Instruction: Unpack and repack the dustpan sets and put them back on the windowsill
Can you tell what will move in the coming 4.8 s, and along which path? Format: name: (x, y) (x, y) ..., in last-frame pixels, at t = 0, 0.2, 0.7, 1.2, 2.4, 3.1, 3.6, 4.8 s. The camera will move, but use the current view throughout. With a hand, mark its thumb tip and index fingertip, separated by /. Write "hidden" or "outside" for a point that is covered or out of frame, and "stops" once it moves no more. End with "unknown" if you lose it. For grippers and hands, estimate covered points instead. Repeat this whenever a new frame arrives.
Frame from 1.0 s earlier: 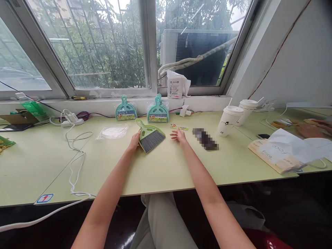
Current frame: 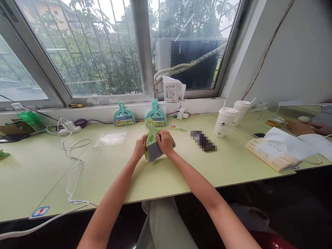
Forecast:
green dustpan: (151, 148) (151, 146) (144, 146) (145, 148) (159, 145) (162, 144) (163, 144) (141, 137)
green hand brush: (153, 143) (153, 142) (171, 142) (173, 146) (161, 145) (163, 143) (164, 144) (142, 138)
left hand: (148, 138)/(150, 138) (149, 142)/(150, 141) (134, 142)/(134, 144) (134, 141)/(133, 144) (145, 147)/(151, 143) (148, 148)/(154, 147) (149, 148)/(154, 148) (139, 139)/(137, 136)
right hand: (158, 135)/(158, 137) (158, 135)/(159, 137) (173, 133)/(171, 132) (170, 139)/(173, 139) (155, 146)/(154, 144) (158, 146)/(157, 144) (159, 146)/(158, 145) (171, 131)/(175, 126)

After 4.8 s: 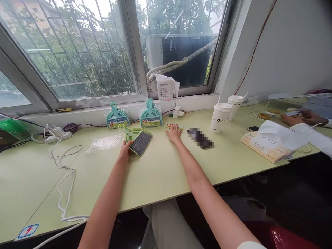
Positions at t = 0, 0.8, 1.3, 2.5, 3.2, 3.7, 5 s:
green dustpan: (136, 139) (140, 142) (150, 137) (148, 138) (153, 135) (156, 137) (151, 144)
green hand brush: (138, 140) (142, 142) (151, 137) (149, 138) (154, 135) (157, 137) (152, 144)
colorful label card: (173, 127) (160, 142) (156, 140) (154, 144) (158, 140) (160, 140) (156, 146)
clear plastic bag: (105, 142) (105, 142) (105, 142) (105, 142) (116, 142) (130, 144) (119, 147)
left hand: (134, 141)/(132, 139) (137, 142)/(135, 140) (147, 140)/(146, 136) (148, 145)/(143, 137) (126, 150)/(131, 147) (140, 144)/(137, 138) (128, 150)/(132, 145)
right hand: (168, 131)/(171, 126) (155, 147)/(155, 141) (153, 138)/(152, 130) (154, 141)/(155, 136) (160, 138)/(161, 136) (163, 138)/(163, 135) (158, 143)/(158, 141)

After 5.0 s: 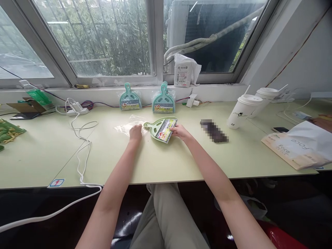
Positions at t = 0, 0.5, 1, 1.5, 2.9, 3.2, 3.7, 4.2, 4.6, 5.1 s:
green dustpan: (161, 129) (159, 127) (158, 125) (160, 117) (159, 114) (152, 113) (158, 119) (161, 119) (164, 116) (155, 115)
green hand brush: (162, 129) (159, 127) (158, 124) (160, 117) (159, 114) (152, 113) (158, 118) (161, 120) (164, 116) (155, 116)
colorful label card: (167, 131) (163, 130) (160, 129) (163, 124) (163, 122) (156, 119) (160, 124) (161, 128) (165, 125) (156, 125)
clear plastic bag: (130, 127) (132, 120) (143, 111) (149, 107) (159, 114) (154, 114) (158, 119) (160, 121) (164, 117) (155, 116)
left hand: (138, 131)/(142, 128) (141, 125)/(145, 121) (150, 122)/(150, 118) (151, 119)/(154, 120) (157, 126)/(155, 122) (148, 124)/(148, 121) (153, 128)/(155, 126) (153, 127)/(157, 128) (160, 137)/(146, 114) (147, 126)/(138, 114)
right hand: (169, 129)/(168, 127) (165, 128)/(166, 126) (160, 127)/(162, 125) (165, 122)/(166, 122) (170, 118)/(168, 124) (177, 121)/(172, 116) (174, 118)/(173, 119) (171, 123)/(172, 118) (175, 121)/(178, 120) (167, 124)/(170, 120)

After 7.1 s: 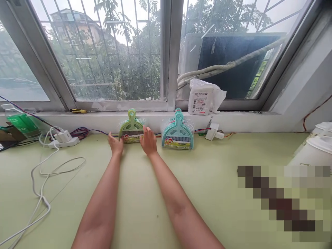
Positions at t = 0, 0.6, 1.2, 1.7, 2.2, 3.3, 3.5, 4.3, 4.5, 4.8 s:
teal dustpan: (178, 133) (178, 133) (165, 160) (139, 161) (142, 160) (171, 176) (147, 166) (141, 162) stops
teal hand brush: (178, 134) (179, 135) (167, 161) (140, 161) (143, 162) (173, 179) (149, 167) (141, 164) stops
colorful label card: (177, 144) (175, 144) (164, 167) (144, 165) (147, 167) (177, 178) (158, 167) (152, 165) stops
clear plastic bag: (178, 133) (178, 134) (166, 162) (141, 163) (144, 164) (177, 184) (151, 168) (144, 164) stops
left hand: (122, 138)/(111, 132) (120, 148)/(119, 141) (149, 165)/(148, 160) (132, 160)/(132, 158) (135, 160)/(134, 157) (156, 174)/(154, 168) (135, 171)/(133, 162) (132, 167)/(130, 163) stops
right hand: (141, 137)/(143, 126) (194, 145)/(195, 143) (186, 154)/(182, 150) (179, 152)/(179, 146) (180, 149)/(178, 142) (198, 177)/(190, 177) (185, 172)/(178, 166) (180, 151)/(177, 144) (181, 151)/(177, 147) (181, 151)/(175, 147)

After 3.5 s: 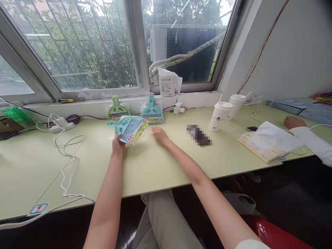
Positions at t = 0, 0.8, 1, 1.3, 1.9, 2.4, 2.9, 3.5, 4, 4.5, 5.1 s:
teal dustpan: (129, 129) (126, 129) (126, 130) (127, 130) (138, 129) (145, 130) (151, 132) (157, 131) (152, 133) (145, 137) (155, 140)
teal hand brush: (130, 129) (127, 130) (127, 130) (128, 130) (139, 130) (145, 131) (151, 133) (157, 131) (152, 134) (146, 138) (155, 139)
colorful label card: (137, 132) (133, 130) (132, 130) (133, 130) (143, 134) (148, 137) (155, 137) (161, 134) (156, 136) (174, 131) (179, 130)
clear plastic bag: (132, 130) (128, 129) (128, 130) (128, 130) (138, 131) (145, 133) (148, 139) (111, 138) stops
left hand: (122, 134)/(121, 130) (120, 133)/(119, 131) (120, 133)/(119, 131) (121, 133)/(119, 131) (131, 133)/(130, 130) (139, 135)/(137, 127) (138, 135)/(143, 133) (105, 141)/(97, 139) (144, 133)/(143, 130) (136, 132)/(136, 132) (150, 134)/(150, 131)
right hand: (154, 132)/(151, 130) (154, 123)/(152, 119) (154, 123)/(152, 121) (153, 122)/(149, 120) (152, 134)/(150, 140) (155, 135)/(156, 135) (156, 133)/(160, 129) (164, 131)/(165, 128) (160, 134)/(159, 132) (175, 128)/(173, 129) (157, 132)/(157, 132)

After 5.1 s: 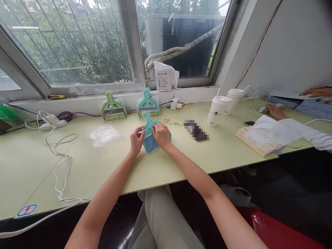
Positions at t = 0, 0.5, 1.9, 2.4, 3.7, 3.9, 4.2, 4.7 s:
teal dustpan: (151, 137) (151, 140) (163, 139) (160, 138) (146, 131) (135, 128) (133, 128) (135, 127)
teal hand brush: (151, 136) (165, 125) (164, 138) (161, 138) (148, 132) (136, 128) (134, 129) (137, 128)
colorful label card: (173, 123) (173, 123) (173, 123) (173, 123) (169, 123) (164, 127) (154, 138) (157, 137)
left hand: (145, 130)/(146, 127) (144, 134)/(145, 133) (150, 137)/(152, 142) (145, 139)/(150, 139) (139, 133)/(141, 132) (129, 130)/(130, 128) (126, 130)/(127, 128) (131, 130)/(132, 128)
right hand: (153, 128)/(153, 129) (166, 117)/(161, 121) (157, 135)/(159, 135) (153, 138)/(154, 137) (169, 123)/(168, 122) (163, 130)/(164, 130) (153, 137)/(153, 135) (160, 131)/(159, 131)

